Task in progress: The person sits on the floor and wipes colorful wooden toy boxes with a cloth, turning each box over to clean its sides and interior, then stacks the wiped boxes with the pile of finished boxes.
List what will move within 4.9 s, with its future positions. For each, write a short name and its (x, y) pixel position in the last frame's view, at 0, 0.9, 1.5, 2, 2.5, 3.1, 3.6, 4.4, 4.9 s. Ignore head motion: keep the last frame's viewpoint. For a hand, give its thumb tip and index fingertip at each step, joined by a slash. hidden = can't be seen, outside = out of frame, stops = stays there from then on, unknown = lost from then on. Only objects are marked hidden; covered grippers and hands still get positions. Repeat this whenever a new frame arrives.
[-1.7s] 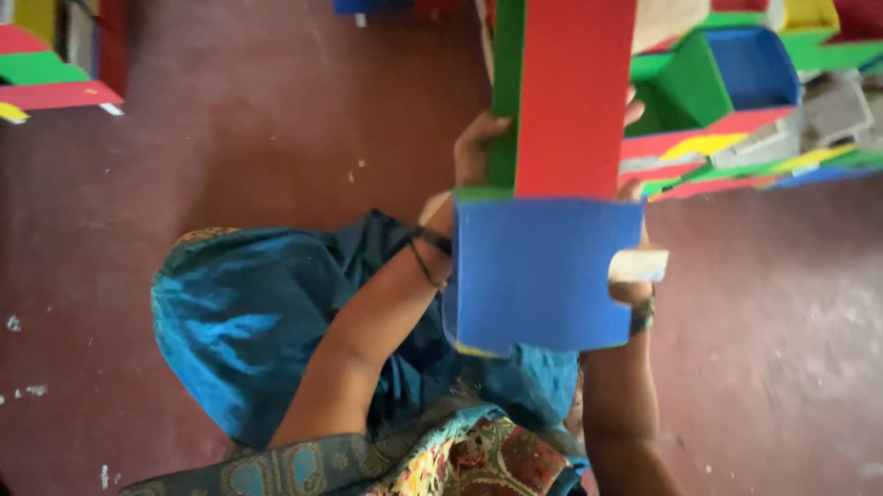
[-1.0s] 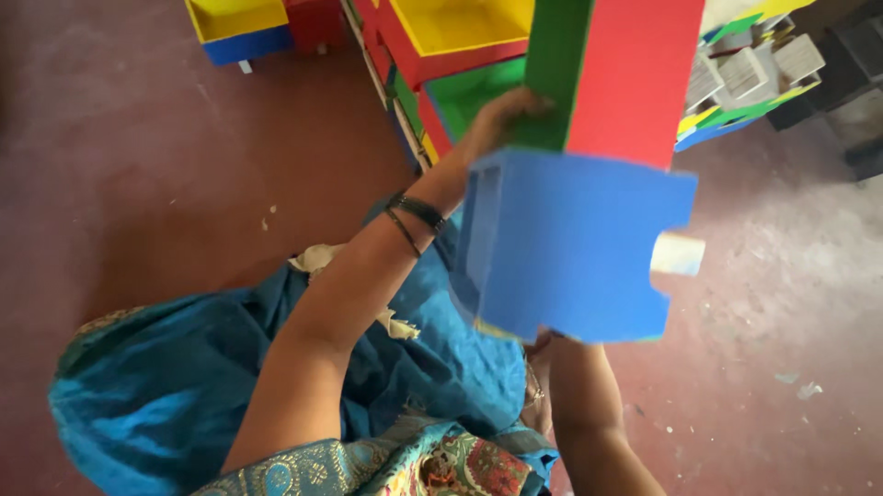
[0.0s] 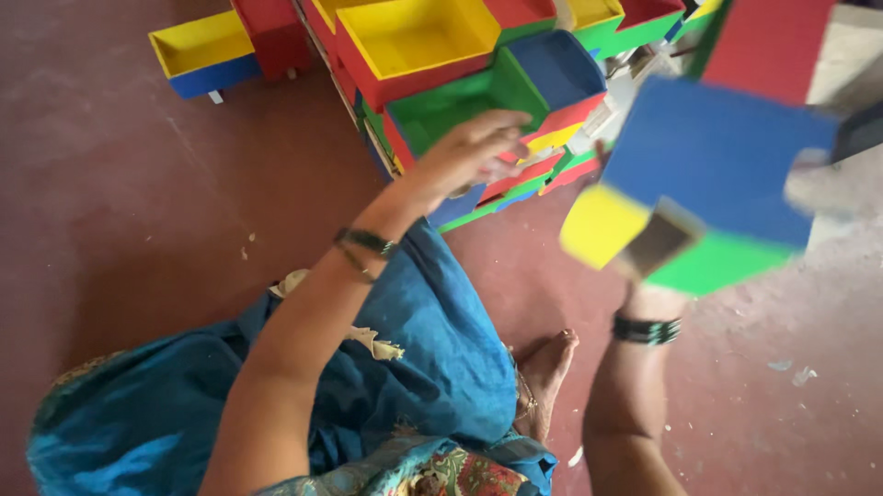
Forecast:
wooden toy truck box with green bed, red sides and blue cab: (731, 124) (700, 57) (675, 57) (673, 57) (679, 54) (822, 80) (665, 195) (562, 111) (780, 66)
left hand: (520, 137)/(534, 125) (401, 157)/(422, 159) (379, 165)/(402, 168) (364, 165)/(389, 167) (348, 172)/(371, 171) (393, 195)/(419, 197) (562, 304)/(563, 183) (600, 169)/(464, 88) (608, 135)/(570, 1)
right hand: (707, 213)/(681, 177) (714, 70)/(691, 43) (697, 59)/(672, 42) (692, 50)/(665, 37) (701, 47)/(679, 37) outside/(880, 54) (694, 225)/(632, 165) (617, 157)/(716, 59) (790, 97)/outside

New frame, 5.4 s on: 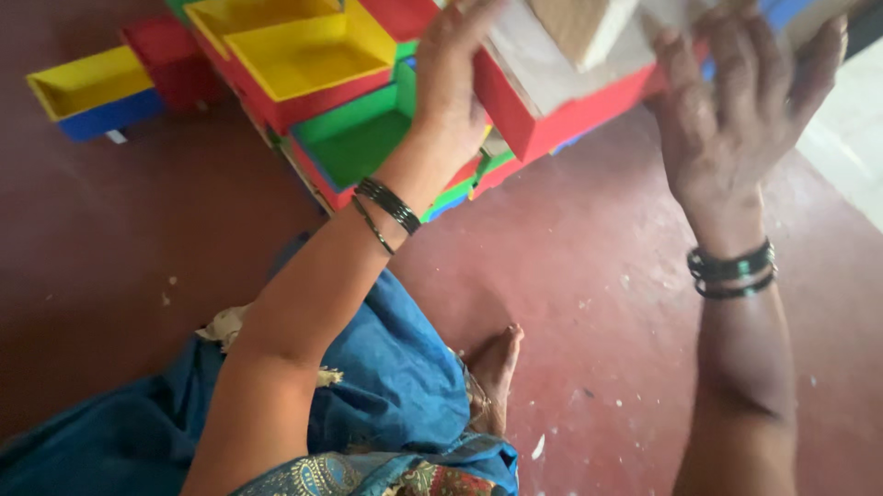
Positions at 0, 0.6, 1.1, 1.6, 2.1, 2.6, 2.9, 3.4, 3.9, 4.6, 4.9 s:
wooden toy truck box with green bed, red sides and blue cab: (635, 55) (635, 58) (651, 44) (591, 64) (576, 60) (677, 43) (726, 60) (445, 164) (426, 236) (633, 39) (604, 38)
left hand: (493, 9)/outside (542, 19)/outside (417, 106)/(439, 100) (340, 162)/(357, 155) (326, 180)/(344, 171) (303, 188)/(325, 179) (391, 188)/(393, 158) (467, 252)/(440, 229) (372, 208)/(426, 212) (384, 192)/(422, 181) (368, 220)/(398, 205)
right hand: (655, 87)/(689, 31) (700, 41)/(636, 18) (671, 54)/(645, 39) (609, 75)/(591, 66) (584, 76)/(567, 67) (691, 60)/(700, 36) (693, 132)/(781, 79) (459, 276)/(470, 255) (510, 259)/(474, 209) (685, 57)/(653, 40) (641, 55)/(606, 54)

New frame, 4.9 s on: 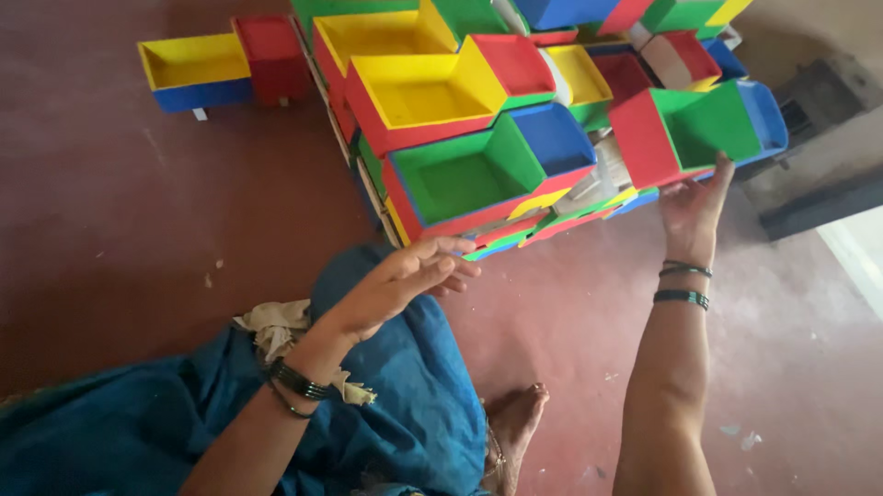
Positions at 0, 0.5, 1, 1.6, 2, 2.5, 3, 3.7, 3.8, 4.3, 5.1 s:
wooden toy truck box with green bed, red sides and blue cab: (704, 131) (671, 133) (652, 134) (644, 128) (643, 131) (641, 133) (641, 133) hidden hidden hidden hidden
cream wiping cloth: (276, 328) (276, 328) (276, 328) (276, 328) (276, 328) (276, 328) (276, 328) (309, 337) (320, 342) (249, 279) (260, 292)
left hand: (446, 259)/(471, 248) (445, 257)/(468, 251) (428, 257)/(453, 252) (422, 252)/(448, 247) (431, 256)/(456, 249) (300, 194)/(336, 185) (205, 198)/(248, 184) (118, 234)/(144, 227) (120, 237)/(150, 233) (86, 213)/(112, 208) outside
right hand: (725, 150)/(687, 140) (696, 149)/(651, 148) (663, 152)/(635, 146) (651, 147)/(624, 142) (656, 153)/(615, 157) (708, 153)/(694, 137) (437, 151)/(437, 123) (296, 328)/(276, 302) (308, 334)/(286, 315) (274, 263)/(251, 252) (264, 314)/(253, 283)

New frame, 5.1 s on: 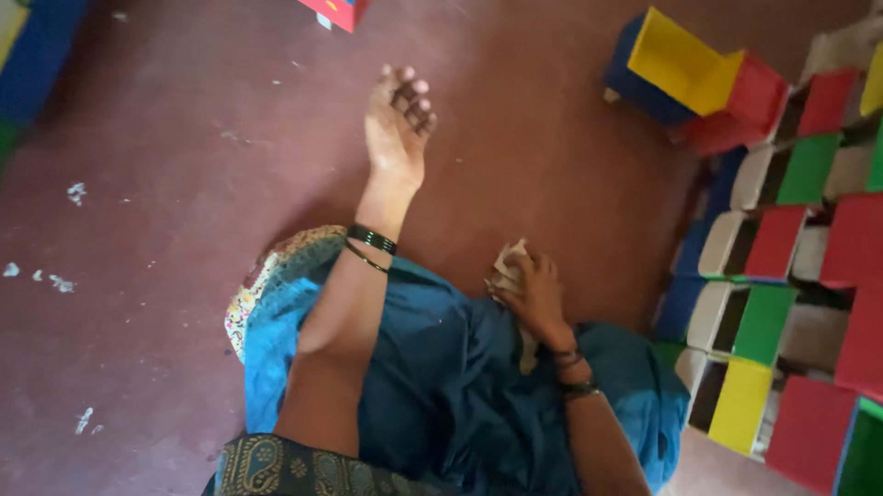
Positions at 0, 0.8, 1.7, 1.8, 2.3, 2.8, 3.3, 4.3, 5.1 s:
wooden toy truck box with yellow bed, green sides and blue cab: outside outside outside outside outside outside outside (532, 178) (522, 166)
cream wiping cloth: (510, 273) (547, 289) outside outside (646, 227) outside outside hidden (543, 289)
left hand: (383, 73)/(405, 75) (384, 73)/(409, 82) (401, 88)/(427, 101) (390, 83)/(415, 95) (301, 46)/(318, 52) (174, 46)/(191, 39) (207, 35)/(225, 28) (437, 76)/(463, 65) (437, 146)/(463, 68)
right hand: (495, 289)/(509, 259) (551, 318)/(556, 284) outside outside (632, 152)/(659, 166) outside outside (562, 272)/(566, 261) (560, 231)/(562, 229)

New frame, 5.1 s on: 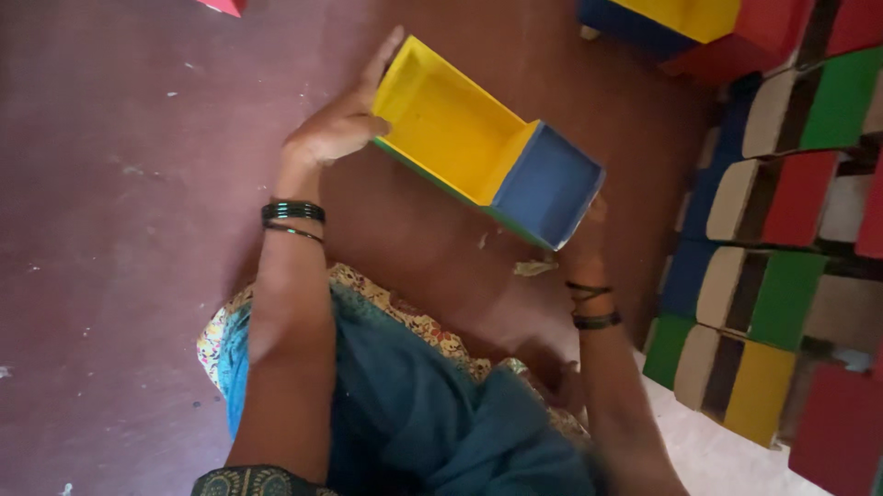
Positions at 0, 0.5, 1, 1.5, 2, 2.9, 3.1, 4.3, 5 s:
cream wiping cloth: (535, 266) (636, 264) (562, 160) (548, 149) (541, 151) (525, 223) (558, 148) (404, 134) (438, 71)
left hand: (386, 133)/(398, 32) (386, 132)/(403, 41) (401, 105)/(388, 35) (395, 86)/(396, 45) (391, 82)/(391, 43) (391, 104)/(383, 62) (389, 95)/(378, 58) (392, 99)/(397, 52) (379, 65)/(383, 37)
right hand: (547, 200)/(550, 196) (666, 242)/(672, 242) (544, 199)/(557, 168) (560, 178)/(564, 136) (558, 192)/(537, 160) (552, 251)/(536, 231) (572, 208)/(562, 170) (417, 163)/(400, 144) (462, 105)/(454, 35)

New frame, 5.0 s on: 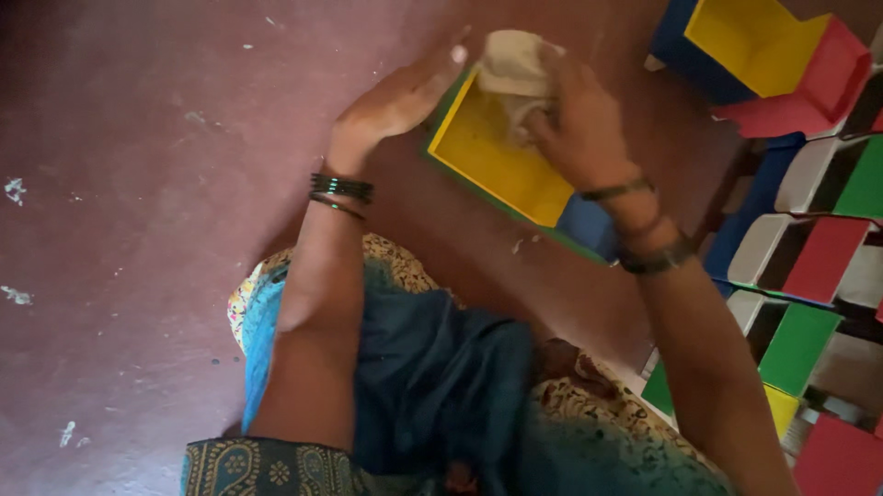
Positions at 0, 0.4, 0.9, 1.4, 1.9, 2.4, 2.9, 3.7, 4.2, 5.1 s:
wooden toy truck box with yellow bed, green sides and blue cab: (541, 163) (541, 163) (542, 167) (535, 167) (542, 170) (539, 167) (536, 165) (490, 188) (462, 199) (480, 216)
cream wiping cloth: (515, 76) (441, 217) (421, 209) (534, 154) (478, 133) (414, 181) (589, 278) (612, 265) (537, 208) (502, 171)
left hand: (461, 59)/(462, 32) (445, 41)/(461, 24) (447, 40)/(455, 42) (465, 102)/(466, 62) (471, 105)/(475, 59) (463, 104)/(468, 60) (458, 101)/(464, 56) (410, 140)/(419, 110) (402, 131)/(402, 124) (418, 155)/(408, 118)
right hand: (529, 113)/(540, 45) (485, 203)/(449, 182) (450, 220)/(411, 205) (570, 155)/(557, 141) (505, 151)/(499, 133) (446, 215)/(430, 188) (598, 295)/(602, 271) (626, 275)/(627, 255) (549, 262)/(539, 240) (523, 211)/(505, 179)

